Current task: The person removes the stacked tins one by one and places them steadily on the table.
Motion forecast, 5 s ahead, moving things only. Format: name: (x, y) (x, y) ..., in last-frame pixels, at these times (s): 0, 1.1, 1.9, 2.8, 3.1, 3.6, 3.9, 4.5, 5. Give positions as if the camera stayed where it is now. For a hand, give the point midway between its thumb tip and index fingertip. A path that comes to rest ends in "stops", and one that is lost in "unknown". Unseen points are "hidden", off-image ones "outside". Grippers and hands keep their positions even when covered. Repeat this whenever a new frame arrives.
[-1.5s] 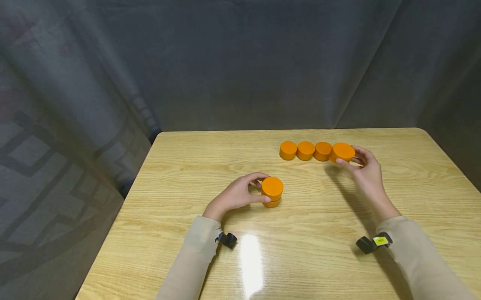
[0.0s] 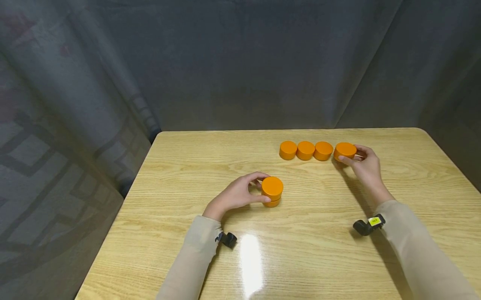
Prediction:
right hand: (354, 150) (353, 152) (351, 152) (356, 149) (352, 149) (344, 154) (339, 157) (328, 165) (318, 170)

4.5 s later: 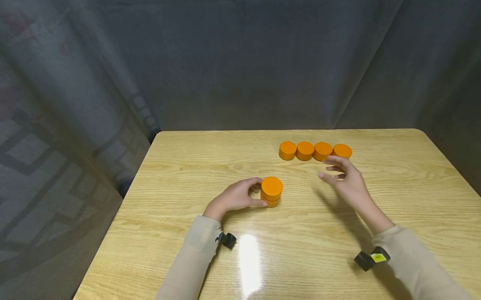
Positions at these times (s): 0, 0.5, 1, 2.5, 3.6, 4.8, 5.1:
round orange tin: (271, 188) (271, 188) (271, 188) (272, 188) (273, 187) (294, 183) (301, 182)
right hand: (328, 165) (317, 171) (306, 177) (279, 189) (278, 189) (300, 183) (308, 182)

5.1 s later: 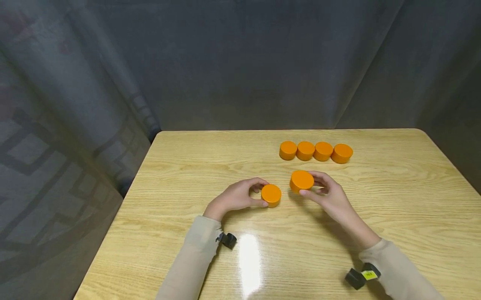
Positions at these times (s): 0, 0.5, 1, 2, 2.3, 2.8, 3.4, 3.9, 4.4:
round orange tin: (301, 182) (313, 181) (323, 177) (343, 169) (348, 167) (355, 162) (362, 160) (366, 159) (365, 157)
right hand: (308, 182) (320, 180) (331, 177) (352, 169) (357, 166) (363, 162) (370, 160) (375, 159) (375, 156)

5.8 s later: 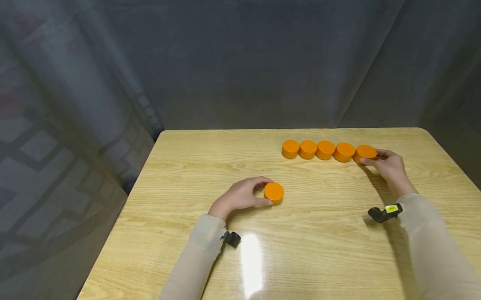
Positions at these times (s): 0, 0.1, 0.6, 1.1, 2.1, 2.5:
round orange tin: (274, 193) (274, 193) (274, 193) (274, 193) (275, 182) (274, 177)
left hand: (276, 194) (276, 194) (277, 194) (277, 194) (277, 182) (276, 177)
right hand: (375, 153) (375, 153) (377, 154) (382, 155) (373, 156) (364, 157)

